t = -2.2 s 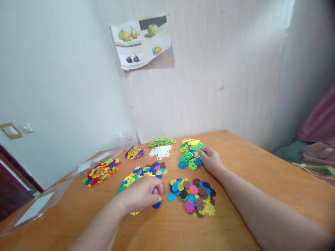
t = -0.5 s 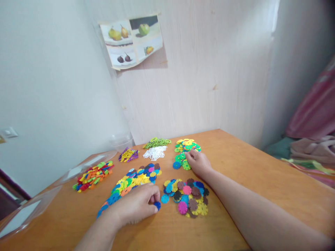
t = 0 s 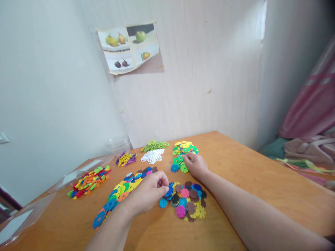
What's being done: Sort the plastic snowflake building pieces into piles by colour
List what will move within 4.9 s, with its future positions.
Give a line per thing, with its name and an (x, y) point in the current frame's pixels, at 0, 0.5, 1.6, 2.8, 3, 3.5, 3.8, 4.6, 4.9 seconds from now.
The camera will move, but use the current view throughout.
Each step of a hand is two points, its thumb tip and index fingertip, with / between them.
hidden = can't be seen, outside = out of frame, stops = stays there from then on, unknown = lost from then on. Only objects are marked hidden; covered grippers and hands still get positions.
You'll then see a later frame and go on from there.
small dark blue snowflake piece: (169, 192) (186, 190) stops
large blue snowflake piece: hidden hidden (145, 196) (177, 167) (178, 170) stops
small yellow snowflake piece: (157, 177) (157, 177) (157, 177) (157, 177) (157, 177) (157, 177) (157, 177) (158, 178) (165, 185)
left hand: (168, 190)/(168, 189) (177, 183)/(178, 183) (145, 199)/(148, 196) (175, 165)/(175, 166) (175, 166)/(175, 166) (162, 165)/(162, 165) (149, 174)/(149, 173) (156, 176)/(156, 179) (163, 183)/(163, 186)

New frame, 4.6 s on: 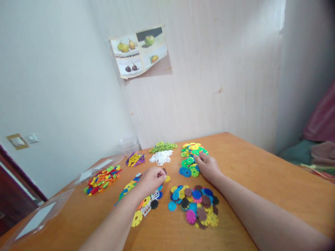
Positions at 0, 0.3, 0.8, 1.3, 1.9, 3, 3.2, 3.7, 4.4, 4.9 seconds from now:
small yellow snowflake piece: (167, 179) (174, 187) stops
small dark blue snowflake piece: hidden hidden hidden (157, 178) (174, 179) (179, 185) (179, 185) (179, 185) (179, 185) hidden
small light blue snowflake piece: hidden hidden hidden hidden hidden (163, 177) (163, 177) (163, 180) (174, 182) (179, 187)
left hand: (165, 178)/(164, 180) (172, 185)/(172, 188) (160, 180)/(160, 180) (158, 179)/(159, 185) (172, 178)/(173, 182) (161, 183)/(163, 184) (160, 182)/(163, 186) (161, 183)/(165, 185) (172, 181)/(175, 183) (167, 186)/(171, 186)

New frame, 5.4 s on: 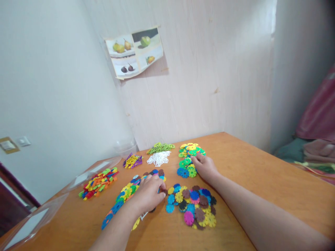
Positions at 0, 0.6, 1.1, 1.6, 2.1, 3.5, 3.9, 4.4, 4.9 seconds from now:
small black snowflake piece: (152, 208) (152, 208) (152, 208) (152, 206) (173, 194) (175, 198) (175, 198) hidden hidden
small dark blue snowflake piece: (157, 197) (157, 197) (157, 197) (157, 197) hidden (158, 197) (164, 190) (175, 192) hidden
left hand: (163, 194)/(165, 192) (167, 189)/(167, 187) (157, 196)/(160, 194) (150, 207)/(152, 205) (171, 193)/(172, 192) (158, 198)/(158, 200) (162, 185)/(160, 193) (172, 186)/(175, 188) (192, 200)/(185, 184)

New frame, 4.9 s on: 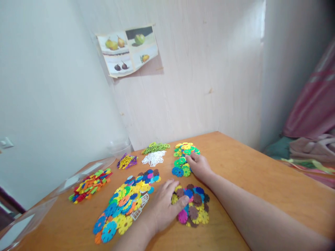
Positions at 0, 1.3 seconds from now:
left hand: (186, 198)/(180, 183) (180, 191)/(180, 184)
right hand: (187, 156)/(192, 164) (178, 168)/(178, 161)

